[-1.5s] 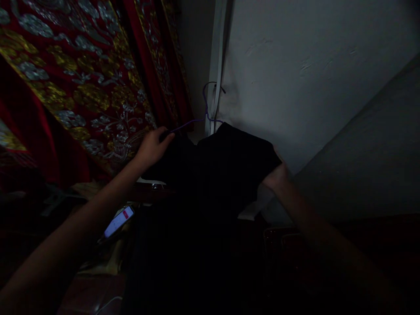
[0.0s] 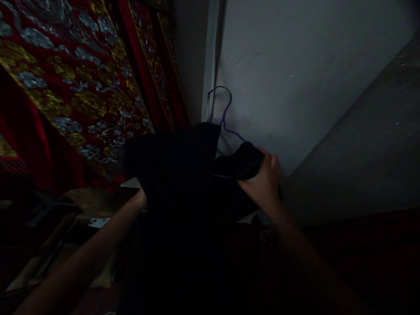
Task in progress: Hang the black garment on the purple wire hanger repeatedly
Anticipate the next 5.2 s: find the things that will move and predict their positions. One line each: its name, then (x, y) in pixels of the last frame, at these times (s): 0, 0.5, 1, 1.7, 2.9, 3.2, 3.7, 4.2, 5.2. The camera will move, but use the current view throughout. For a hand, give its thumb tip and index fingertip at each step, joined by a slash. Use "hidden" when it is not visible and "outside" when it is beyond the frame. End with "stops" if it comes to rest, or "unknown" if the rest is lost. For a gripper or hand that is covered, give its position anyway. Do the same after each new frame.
black garment: (190, 214) (189, 215) (190, 215) (196, 218) (193, 218) (198, 216) (201, 223) (187, 222) (204, 242)
purple wire hanger: (223, 138) (214, 136) (218, 133) stops
left hand: (165, 164)/(179, 167) (179, 198)/(173, 191) (187, 228)/(187, 226) (199, 235)/(193, 221) (208, 235)/(210, 238) (209, 228)/(213, 232) (218, 150)/(219, 153) (140, 179)/(139, 186) (200, 217)/(195, 225)
right hand: (239, 173)/(253, 148) (237, 173)/(248, 140) (209, 204)/(206, 222) (210, 230)/(212, 241) (218, 174)/(216, 179) (222, 149)/(218, 155) (218, 159)/(219, 166) (215, 206)/(216, 215) (237, 163)/(234, 162)

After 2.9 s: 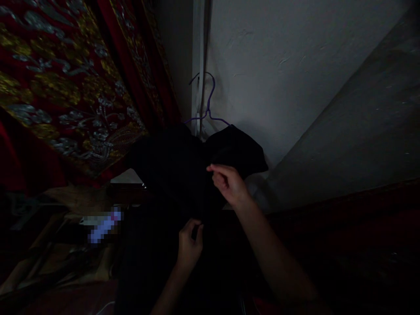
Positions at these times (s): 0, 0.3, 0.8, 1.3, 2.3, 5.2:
black garment: (187, 210) (191, 208) (194, 215) (181, 214) (198, 232) (178, 249)
purple wire hanger: (208, 124) (208, 124) (208, 124) (208, 124) (208, 124) (165, 151)
left hand: (202, 225)/(205, 227) (203, 218)/(207, 221) (209, 140)/(210, 144) (129, 175)/(128, 182) (193, 209)/(189, 217) (182, 155)/(193, 152)
right hand: (210, 165)/(208, 171) (213, 139)/(209, 146) (210, 150)/(211, 157) (208, 197)/(209, 205) (229, 153)/(226, 153) (271, 273)/(236, 249)

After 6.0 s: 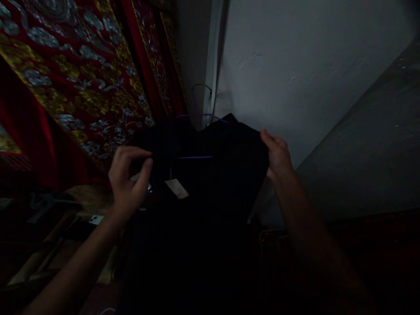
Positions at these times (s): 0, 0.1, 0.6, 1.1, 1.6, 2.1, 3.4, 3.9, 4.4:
black garment: (197, 214) (197, 210) (197, 222) (204, 220) (198, 216) (196, 215) (191, 212) (200, 221) (191, 221)
purple wire hanger: (198, 125) (196, 118) (208, 132) stops
left hand: (154, 161)/(154, 156) (167, 170)/(166, 163) (194, 164)/(202, 167) (201, 217)/(190, 226) (205, 246)/(213, 246) (202, 235)/(190, 222) (207, 229)/(210, 216) (207, 146)/(207, 150) (158, 174)/(161, 177)
right hand: (259, 131)/(255, 139) (266, 125)/(260, 133) (267, 146)/(262, 152) (274, 146)/(264, 151) (230, 226)/(227, 223) (199, 232)/(199, 226) (217, 141)/(214, 149) (209, 157)/(208, 166) (207, 192)/(205, 203)

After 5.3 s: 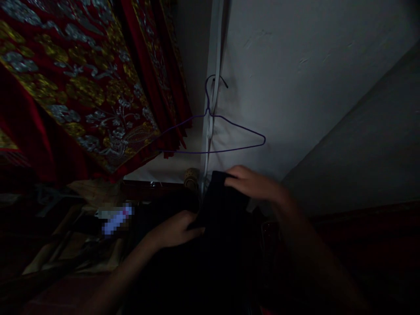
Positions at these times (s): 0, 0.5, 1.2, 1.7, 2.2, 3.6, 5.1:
black garment: (200, 249) (187, 233) (194, 222) (204, 216) (199, 211) (198, 203) (190, 208)
purple wire hanger: (209, 126) (209, 126) (210, 122) (213, 122) (210, 120) (244, 121) (225, 124)
left hand: (204, 227)/(203, 229) (166, 200)/(164, 205) (167, 136)/(174, 134) (177, 135)/(176, 136) (172, 131)/(173, 131) (167, 166)/(183, 179) (178, 216)/(173, 211)
right hand: (224, 182)/(227, 190) (232, 153)/(230, 158) (260, 137)/(267, 121) unknown

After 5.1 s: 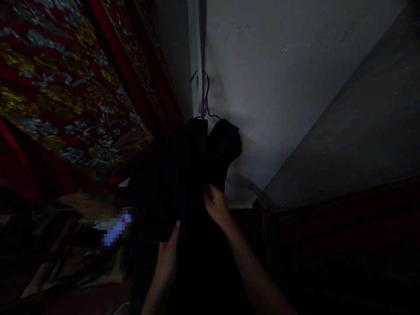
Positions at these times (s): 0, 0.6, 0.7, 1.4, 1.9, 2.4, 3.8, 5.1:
black garment: (187, 210) (197, 210) (197, 210) (203, 217) (202, 214) (191, 217) (195, 248) (203, 222)
left hand: (176, 219)/(170, 214) (201, 210)/(204, 212) (203, 210)/(205, 212) (206, 157)/(207, 147) (207, 145)/(206, 146) (134, 168)/(141, 172) (193, 217)/(190, 218) (163, 129)/(166, 127)
right hand: (202, 193)/(201, 193) (200, 206)/(203, 210) (204, 192)/(206, 197) (211, 152)/(215, 158) (210, 158)/(212, 163) (210, 199)/(214, 206) (222, 154)/(221, 155) unknown

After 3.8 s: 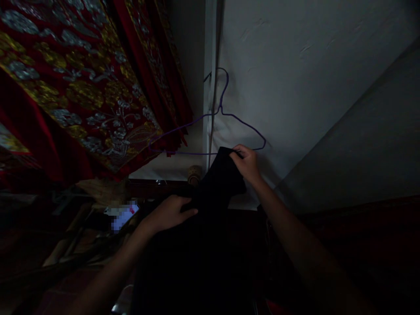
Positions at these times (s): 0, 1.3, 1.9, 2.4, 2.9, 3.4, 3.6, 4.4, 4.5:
black garment: (197, 241) (206, 216) (205, 212) (207, 218) (178, 230) (197, 196) (202, 214) (205, 210) (205, 209)
purple wire hanger: (217, 125) (216, 120) (220, 120) (209, 126) (165, 169) (209, 101) (214, 127) (210, 124) (210, 124)
left hand: (198, 211)/(194, 212) (175, 124)/(178, 123) (168, 138)/(170, 140) (187, 125)/(193, 119) (169, 169)/(174, 156) (176, 161)/(176, 140) (201, 190)/(209, 171) (206, 215)/(194, 195) (206, 215)/(195, 195)

